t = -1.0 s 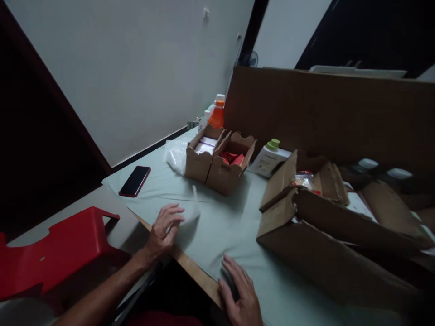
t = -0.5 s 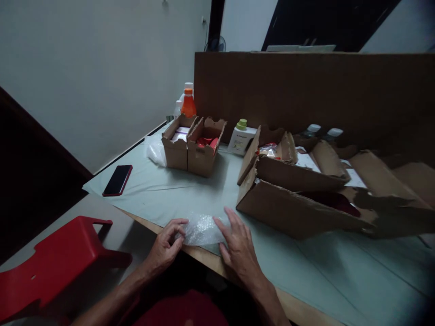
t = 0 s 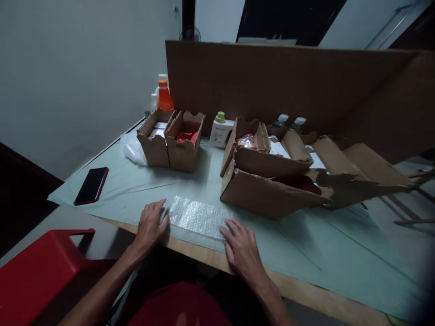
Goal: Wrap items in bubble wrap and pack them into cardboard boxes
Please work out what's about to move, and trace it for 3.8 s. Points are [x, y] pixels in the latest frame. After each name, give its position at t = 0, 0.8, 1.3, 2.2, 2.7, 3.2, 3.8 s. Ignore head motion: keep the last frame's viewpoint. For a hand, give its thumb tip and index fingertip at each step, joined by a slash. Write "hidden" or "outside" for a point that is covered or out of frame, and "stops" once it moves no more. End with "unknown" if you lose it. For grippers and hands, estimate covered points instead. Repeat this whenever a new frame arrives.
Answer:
clear bubble wrap sheet: [198, 218] [206, 220] [211, 208] [216, 225] [214, 233] [200, 220] [201, 212]
left hand: [165, 215]/[166, 202] [179, 216]/[186, 206] [178, 199]/[183, 201] [197, 230]/[204, 219] [181, 214]/[182, 217] [191, 213]/[198, 201] [190, 222]/[197, 207]
right hand: [231, 240]/[220, 229] [243, 230]/[239, 224] [243, 223]/[238, 214] [252, 232]/[248, 227] [242, 235]/[239, 220] [205, 250]/[200, 238] [217, 243]/[213, 232]

